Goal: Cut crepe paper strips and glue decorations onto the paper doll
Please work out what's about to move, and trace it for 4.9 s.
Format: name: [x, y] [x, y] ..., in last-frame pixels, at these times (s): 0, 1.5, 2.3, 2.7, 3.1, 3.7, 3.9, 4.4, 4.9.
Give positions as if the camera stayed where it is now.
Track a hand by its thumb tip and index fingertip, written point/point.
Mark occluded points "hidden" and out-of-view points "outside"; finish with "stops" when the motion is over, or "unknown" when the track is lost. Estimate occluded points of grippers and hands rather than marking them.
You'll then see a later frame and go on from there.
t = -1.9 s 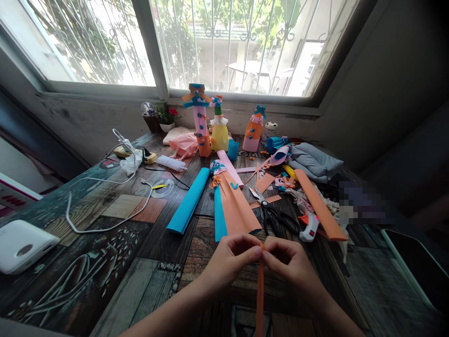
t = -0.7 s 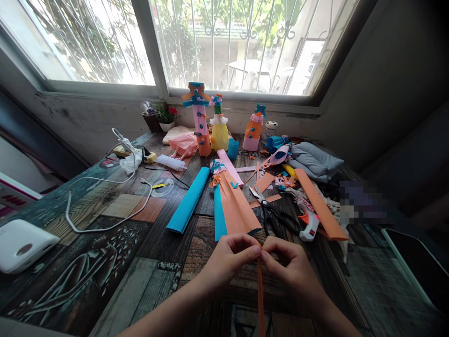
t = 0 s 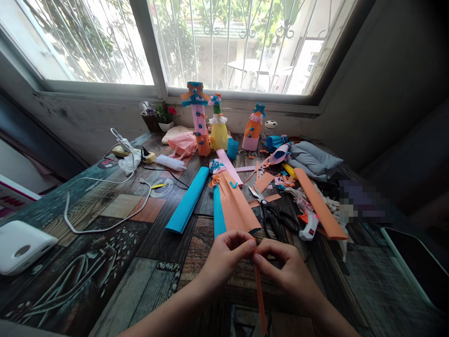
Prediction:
narrow orange crepe paper strip: [259, 284] [253, 280] [252, 273] [253, 270] [252, 270] [256, 273] [257, 268] [261, 229] [253, 195]
left hand: [259, 243]/[255, 246] [256, 236]/[252, 243] [252, 233]/[249, 237] [250, 231]/[246, 236] [250, 230]/[247, 235] [249, 230]/[245, 233] [249, 227]/[245, 230] [262, 188]/[261, 189] [254, 159]/[254, 159]
right hand: [252, 255]/[255, 267] [252, 254]/[259, 269] [247, 256]/[249, 268] [248, 255]/[248, 265] [248, 255]/[249, 259] [248, 253]/[248, 258] [249, 249]/[250, 256] [256, 209]/[255, 215] [250, 191]/[247, 198]

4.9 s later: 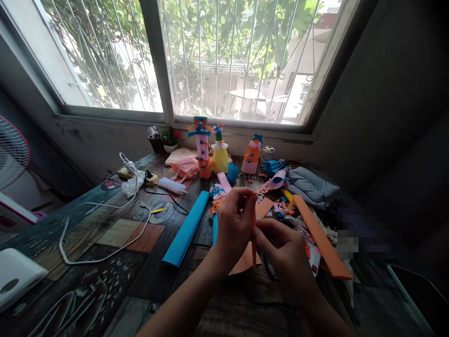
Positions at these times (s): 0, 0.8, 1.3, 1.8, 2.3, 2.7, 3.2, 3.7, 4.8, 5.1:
narrow orange crepe paper strip: [254, 234] [250, 229] [249, 228] [247, 227] [248, 227] [246, 226] [245, 232] [244, 241] [244, 227] [244, 225]
left hand: [255, 197]/[254, 197] [254, 193]/[253, 194] [255, 195]/[254, 196] [252, 193]/[250, 194] [252, 191]/[249, 194] [250, 190]/[248, 191] [251, 191]/[249, 193] [253, 193]/[251, 194] [242, 188]/[240, 190] [238, 186]/[237, 189]
right hand: [251, 229]/[248, 235] [249, 226]/[245, 232] [248, 225]/[246, 234] [247, 229]/[242, 227] [249, 230]/[252, 226] [246, 236]/[246, 232] [247, 237]/[246, 226] [246, 239]/[252, 229] [241, 239]/[243, 238] [243, 234]/[244, 237]

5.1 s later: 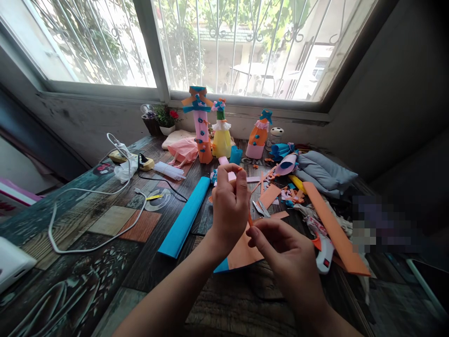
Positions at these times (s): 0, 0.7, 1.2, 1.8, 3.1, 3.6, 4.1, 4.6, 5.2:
narrow orange crepe paper strip: [250, 220] [254, 216] [249, 214] [248, 221] [252, 214] [252, 201] [272, 195] [257, 236] [246, 253]
left hand: [244, 172]/[241, 174] [252, 176]/[249, 179] [247, 174]/[245, 176] [245, 174]/[244, 175] [249, 174]/[245, 176] [246, 171]/[244, 175] [274, 184]/[276, 191] [259, 211]/[259, 219] [230, 223]/[237, 226]
right hand: [249, 230]/[250, 234] [252, 226]/[250, 228] [252, 224]/[246, 235] [239, 236]/[240, 244] [253, 224]/[242, 238] [259, 221]/[248, 232] [276, 222]/[263, 232] [266, 270]/[257, 286] [261, 300]/[252, 313]

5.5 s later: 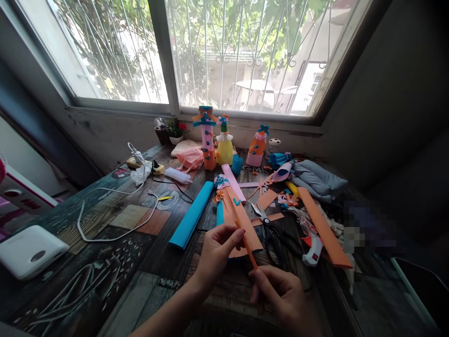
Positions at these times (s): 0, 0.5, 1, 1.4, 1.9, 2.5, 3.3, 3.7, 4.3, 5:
narrow orange crepe paper strip: [243, 236] [247, 240] [249, 240] [252, 251] [257, 258] [253, 249] [253, 252] [255, 259] [252, 253] [248, 242]
left hand: [245, 232]/[244, 240] [258, 246]/[254, 259] [259, 247]/[255, 258] [259, 248]/[255, 264] [266, 256]/[260, 270] [265, 255]/[259, 268] [264, 256]/[257, 271] [265, 256]/[257, 270] [258, 248]/[251, 261] [256, 246]/[252, 256]
right hand: [254, 272]/[247, 284] [256, 270]/[248, 280] [257, 267]/[249, 276] [268, 265]/[263, 255] [267, 273]/[259, 271] [264, 277]/[262, 273] [265, 277]/[260, 278] [265, 280]/[259, 272] [263, 270]/[259, 276] [254, 271]/[253, 275]

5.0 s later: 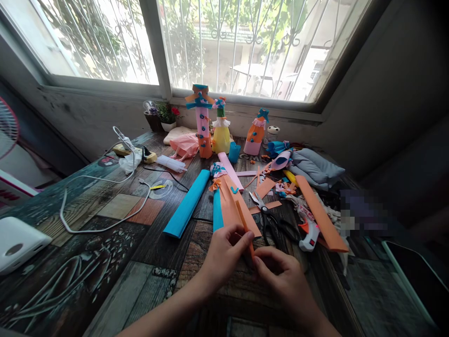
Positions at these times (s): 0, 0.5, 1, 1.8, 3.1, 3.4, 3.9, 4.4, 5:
narrow orange crepe paper strip: [246, 230] [246, 229] [246, 228] [255, 231] [257, 245] [255, 237] [255, 234] [254, 227] [253, 227]
left hand: [256, 233]/[251, 244] [253, 231]/[249, 240] [253, 231]/[249, 240] [262, 238]/[259, 249] [265, 247]/[262, 253] [265, 243]/[265, 255] [267, 245]/[266, 256] [266, 248]/[265, 249] [266, 247]/[262, 245]
right hand: [253, 258]/[251, 262] [253, 260]/[252, 265] [254, 257]/[254, 257] [257, 254]/[256, 258] [267, 259]/[259, 256] [267, 255]/[264, 257] [265, 254]/[263, 257] [262, 249]/[262, 255] [261, 249]/[261, 251]

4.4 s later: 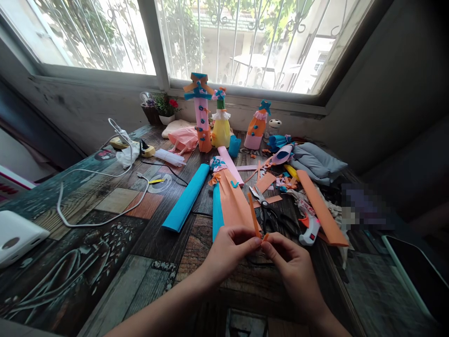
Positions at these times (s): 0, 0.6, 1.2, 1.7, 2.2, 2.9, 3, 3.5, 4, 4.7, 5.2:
narrow orange crepe paper strip: [255, 222] [253, 222] [252, 222] [253, 222] [253, 223] [256, 221] [252, 222] [244, 228] [244, 227] [253, 256] [261, 259]
left hand: [267, 242]/[265, 243] [266, 242]/[262, 239] [264, 243]/[260, 248] [263, 243]/[261, 247] [262, 241]/[260, 244] [263, 241]/[260, 245] [265, 241]/[259, 248] [266, 239]/[262, 246] [267, 240]/[262, 246] [254, 241]/[253, 234] [260, 265]/[254, 278]
right hand: [262, 244]/[262, 249] [261, 244]/[261, 246] [263, 243]/[262, 250] [259, 244]/[259, 247] [259, 244]/[260, 244] [258, 246]/[258, 250] [257, 248]/[258, 253] [261, 244]/[261, 250] [260, 246]/[261, 253] [262, 259]/[270, 267] [264, 264]/[270, 270]

